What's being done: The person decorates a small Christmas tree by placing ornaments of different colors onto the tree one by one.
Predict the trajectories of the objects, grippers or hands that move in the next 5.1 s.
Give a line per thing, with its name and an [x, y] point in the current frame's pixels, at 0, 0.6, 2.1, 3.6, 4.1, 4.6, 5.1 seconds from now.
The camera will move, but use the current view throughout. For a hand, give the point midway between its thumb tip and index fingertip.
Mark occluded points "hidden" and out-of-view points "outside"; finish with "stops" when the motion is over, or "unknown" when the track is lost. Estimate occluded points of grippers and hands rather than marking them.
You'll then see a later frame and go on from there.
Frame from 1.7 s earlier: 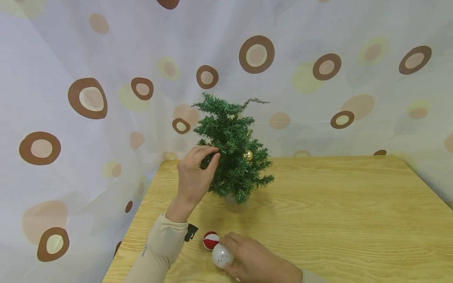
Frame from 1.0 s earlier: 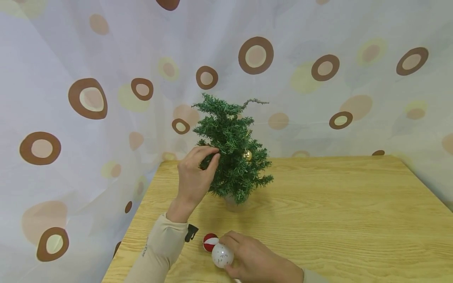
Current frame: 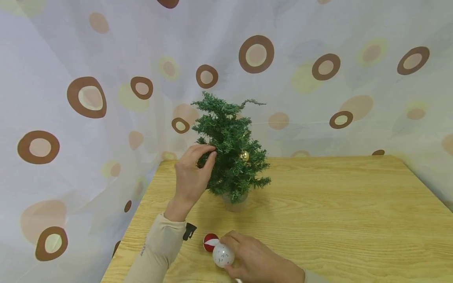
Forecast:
small green Christmas tree: [229, 153] [225, 151] [220, 151] stops
white speckled ball ornament: [224, 255] [225, 249] [250, 200] [254, 191] [252, 192] stops
left hand: [222, 151] [213, 148] [198, 144] [223, 160] [241, 174] stops
right hand: [226, 252] [231, 244] [256, 200] [261, 192] [259, 190] stops

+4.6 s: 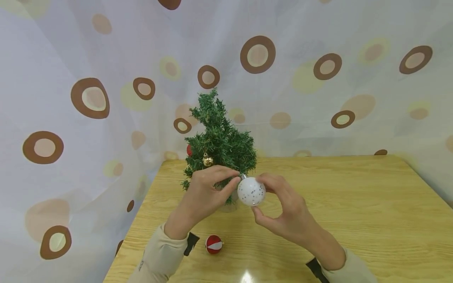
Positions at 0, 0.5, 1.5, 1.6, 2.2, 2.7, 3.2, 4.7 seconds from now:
white speckled ball ornament: [251, 191] [252, 193] [249, 201] [245, 197] [248, 203] [247, 196] [249, 191] [245, 195]
left hand: [245, 178] [245, 176] [247, 175] [248, 176] [254, 184] [248, 180] [245, 176] [235, 170]
right hand: [259, 190] [259, 193] [255, 199] [256, 198] [254, 185] [253, 178] [252, 175] [252, 179]

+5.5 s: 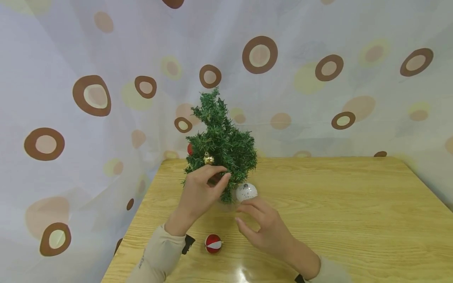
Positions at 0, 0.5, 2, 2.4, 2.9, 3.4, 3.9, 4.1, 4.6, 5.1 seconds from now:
left hand: [234, 173] [234, 174] [234, 176] [234, 175] [234, 175] [233, 175] [228, 175] [225, 176] [219, 176] [217, 175]
right hand: [240, 211] [226, 229] [218, 241] [219, 240] [219, 242] [219, 243] [219, 243] [220, 243] stops

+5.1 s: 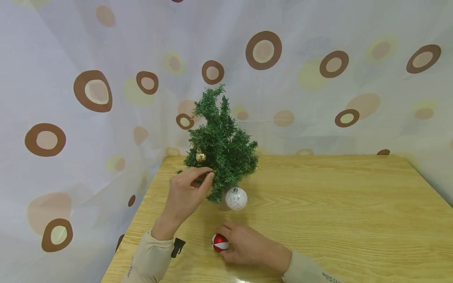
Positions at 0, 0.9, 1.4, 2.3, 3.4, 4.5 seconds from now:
small green Christmas tree: [220, 147] [212, 148] [210, 149] stops
red and white ball ornament: [221, 241] [229, 227] [233, 215] [239, 197] [243, 185] [232, 200]
left hand: [219, 173] [195, 164] [188, 159] [184, 158] [234, 188] [240, 181]
right hand: [225, 239] [233, 225] [236, 213] [243, 196] [248, 181] [244, 190]

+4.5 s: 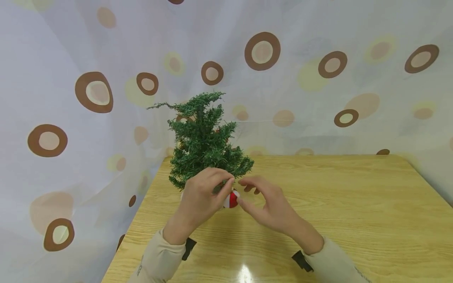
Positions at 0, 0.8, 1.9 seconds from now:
red and white ball ornament: [231, 199] [236, 193] [238, 187]
left hand: [239, 180] [238, 177] [233, 170]
right hand: [243, 190] [244, 178] [241, 170]

